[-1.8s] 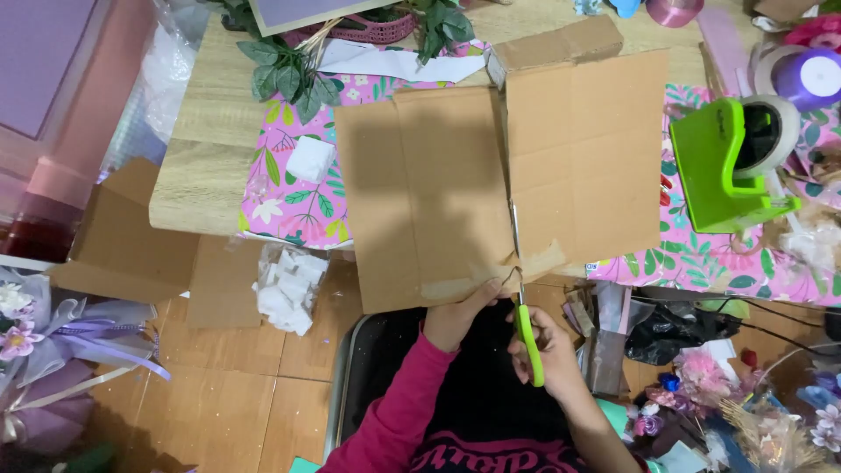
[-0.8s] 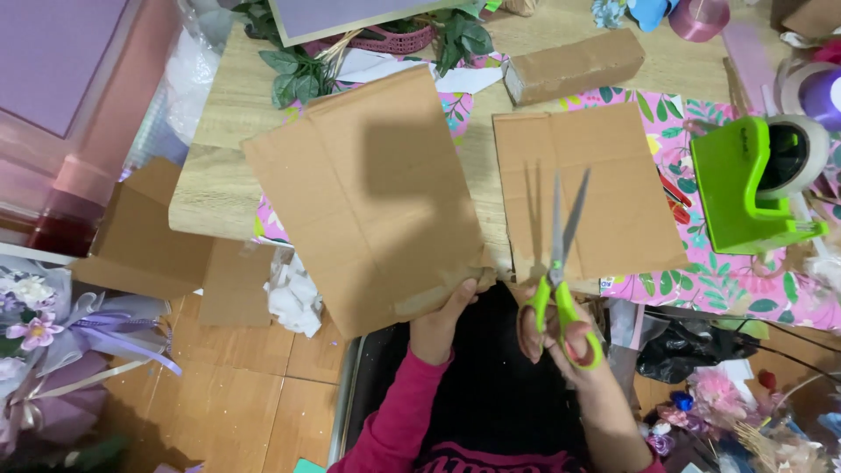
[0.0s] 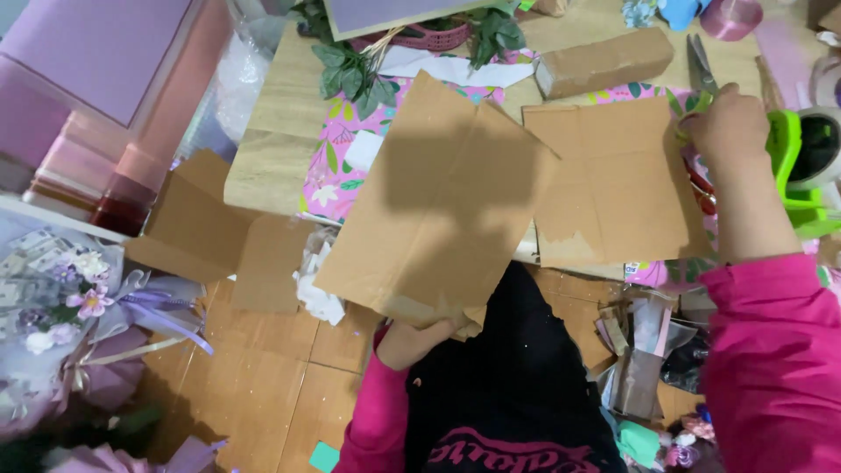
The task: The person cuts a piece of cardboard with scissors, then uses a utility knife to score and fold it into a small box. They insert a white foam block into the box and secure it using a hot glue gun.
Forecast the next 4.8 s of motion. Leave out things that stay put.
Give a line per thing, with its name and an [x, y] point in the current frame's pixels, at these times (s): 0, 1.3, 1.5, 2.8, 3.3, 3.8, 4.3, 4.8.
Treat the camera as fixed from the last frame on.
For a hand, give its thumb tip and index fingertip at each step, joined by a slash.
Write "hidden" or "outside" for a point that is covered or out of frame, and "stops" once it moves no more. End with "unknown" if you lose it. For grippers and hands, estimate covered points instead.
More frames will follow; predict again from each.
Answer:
green-handled scissors: [707, 92] [684, 125] stops
larger brown cardboard piece: [440, 204] [188, 238] [160, 254] [517, 263] [393, 244] [442, 116] [679, 41] [651, 50]
smaller brown cardboard piece: [615, 181] [595, 203] [583, 210] [474, 139] [488, 145] [546, 213] [539, 204] [534, 198]
left hand: [457, 316]/[453, 290] [249, 301]/[214, 289] [249, 318]/[246, 308] [454, 294]/[454, 272] [339, 286]/[320, 266] [394, 207]/[372, 169] [418, 177]/[409, 156] [381, 165]/[347, 136]
right hand: [689, 117]/[726, 105] [573, 273]/[564, 251] [588, 287]/[563, 267] [633, 238]/[616, 244] [551, 151]/[566, 144] [624, 187]/[636, 180] [746, 108]/[757, 118] [492, 289]/[511, 218]

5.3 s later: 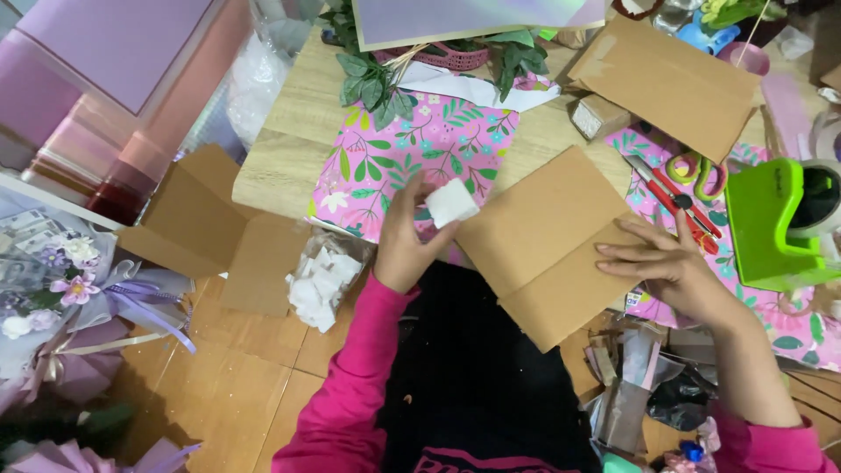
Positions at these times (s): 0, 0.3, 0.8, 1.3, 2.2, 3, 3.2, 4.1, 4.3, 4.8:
smaller brown cardboard piece: [552, 247] [564, 245] [569, 237] stops
white foam block: [451, 204] [485, 218] [477, 226] [471, 222] [471, 213] [473, 215] [477, 212] [474, 213] stops
red utility knife: [677, 202] [677, 202] [677, 202] [677, 202] [677, 202] [677, 202] [677, 202] [584, 225] [520, 230] [512, 232]
left hand: [456, 224]/[423, 170] [494, 236]/[461, 189] [494, 244]/[452, 198] [492, 252]/[441, 204] [480, 253]/[439, 190] [488, 240]/[456, 184] [482, 229]/[465, 199] [476, 222]/[464, 210] stops
right hand: [645, 281]/[603, 267] [604, 266]/[582, 247] [492, 240]/[474, 214] [489, 232]/[472, 211] [485, 211]/[465, 197] [478, 206]/[463, 206] [480, 205]/[470, 197] [580, 256]/[577, 202] [526, 253]/[518, 217] [515, 296]/[506, 223]

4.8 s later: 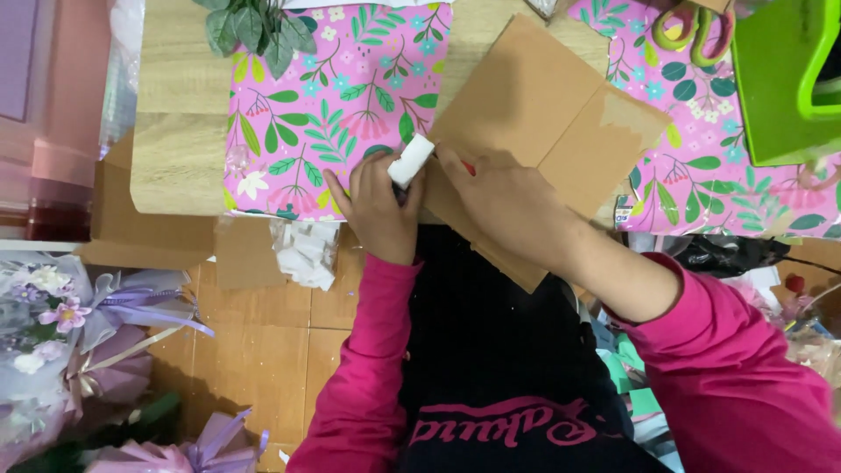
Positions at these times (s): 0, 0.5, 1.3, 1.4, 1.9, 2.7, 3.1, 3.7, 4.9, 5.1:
white foam block: [410, 160] [416, 156] [417, 153] [417, 153] [417, 151] [413, 151] [431, 135] [441, 119] [450, 118] [451, 117]
red utility knife: [467, 167] [471, 169] [522, 214] [529, 218] [555, 248] [582, 291] [692, 161] [451, 84] [492, 143] [489, 141]
left hand: [417, 164]/[397, 159] [417, 167]/[397, 157] [416, 164]/[398, 160] [415, 164]/[397, 162] [414, 161]/[394, 161] [415, 164]/[394, 158] [424, 155]/[404, 131] [441, 136]/[421, 136] [449, 135]/[431, 120] [448, 134]/[432, 123]
right hand: [486, 238]/[457, 158] [489, 196]/[460, 161] [555, 238]/[499, 188] [572, 246]/[507, 195] [582, 276]/[538, 221] [593, 316]/[578, 267] [634, 200]/[680, 149] [451, 122]/[444, 86] [499, 163]/[471, 119] [495, 159]/[471, 126]

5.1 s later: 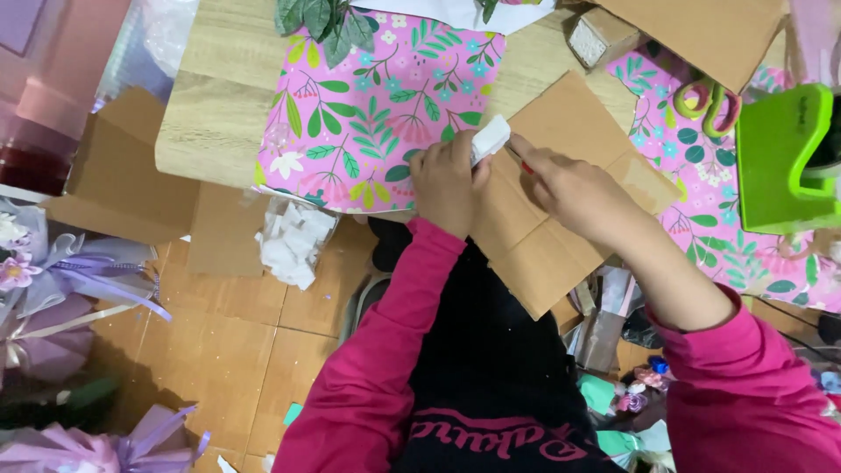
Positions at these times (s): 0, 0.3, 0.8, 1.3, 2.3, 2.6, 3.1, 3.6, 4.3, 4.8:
white foam block: [490, 138] [491, 139] [491, 137] [490, 137] [487, 137] [504, 125] [525, 116] stops
red utility knife: [527, 166] [534, 164] [574, 199] [607, 246] [637, 314] [741, 270] [604, 149] [596, 139] [572, 135] [579, 150]
left hand: [484, 154]/[472, 140] [482, 155]/[470, 139] [481, 157]/[471, 139] [481, 153]/[472, 139] [479, 154]/[469, 140] [485, 148]/[485, 117] [511, 132]/[505, 112] [516, 133]/[505, 118] [527, 134]/[506, 125] [518, 131]/[508, 118]
right hand: [531, 183]/[512, 150] [525, 183]/[512, 147] [590, 222]/[534, 170] [635, 277]/[573, 215] [686, 356]/[622, 288] [718, 296]/[733, 217] [592, 141]/[614, 90] [588, 152]/[585, 96] [572, 160]/[557, 125] [611, 181]/[571, 129]

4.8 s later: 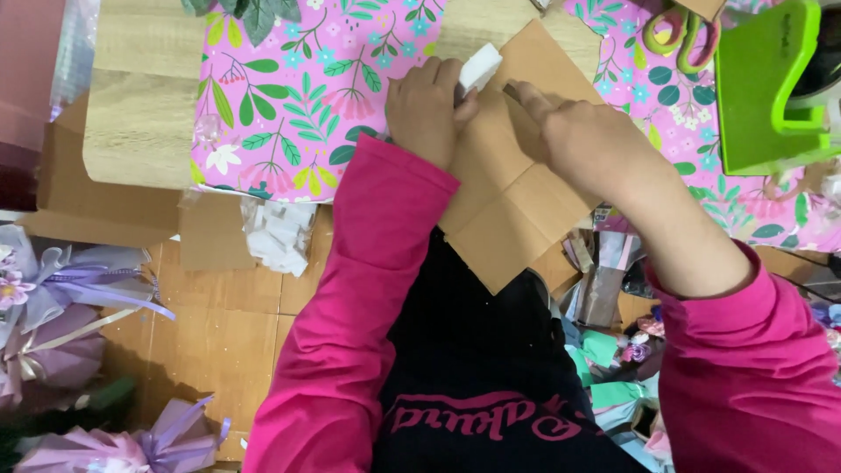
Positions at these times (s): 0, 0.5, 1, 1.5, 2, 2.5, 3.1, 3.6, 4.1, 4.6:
red utility knife: [528, 105] [551, 138] [593, 187] [617, 235] [535, 92] [535, 83] [557, 110] [529, 96] [530, 99] [574, 135]
right hand: [565, 136]/[518, 82] [600, 172]/[537, 113] [618, 224]/[578, 164] [655, 276]/[620, 215] [558, 115]/[517, 54] [538, 107]/[517, 82] [578, 147]/[522, 84] [550, 129]/[522, 79] [553, 128]/[517, 80] [588, 161]/[534, 107]

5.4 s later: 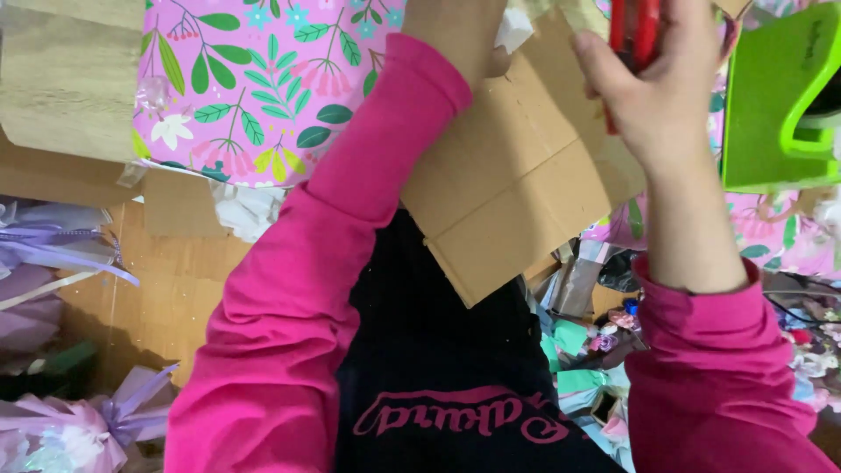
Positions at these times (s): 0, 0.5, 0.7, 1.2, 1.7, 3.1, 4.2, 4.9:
white foam block: [514, 29] [529, 16] [525, 24] [525, 31] [525, 33] [528, 35] [521, 33] outside
red utility knife: [633, 39] [581, 40] [587, 40] [585, 41] [592, 62] [619, 153] [656, 222] [762, 243]
left hand: [494, 48]/[483, 30] [544, 57]/[515, 16] [542, 10]/[492, 43] [522, 82]/[505, 32] [509, 67]/[496, 53] [502, 70]/[506, 30] [503, 64]/[498, 34] outside
right hand: [579, 31]/outside [537, 10]/[562, 16] [541, 6]/[577, 10] [537, 16]/[563, 11] [585, 88]/[582, 30] [649, 197]/[633, 138] [673, 268]/[665, 207] [735, 256]/[792, 214]

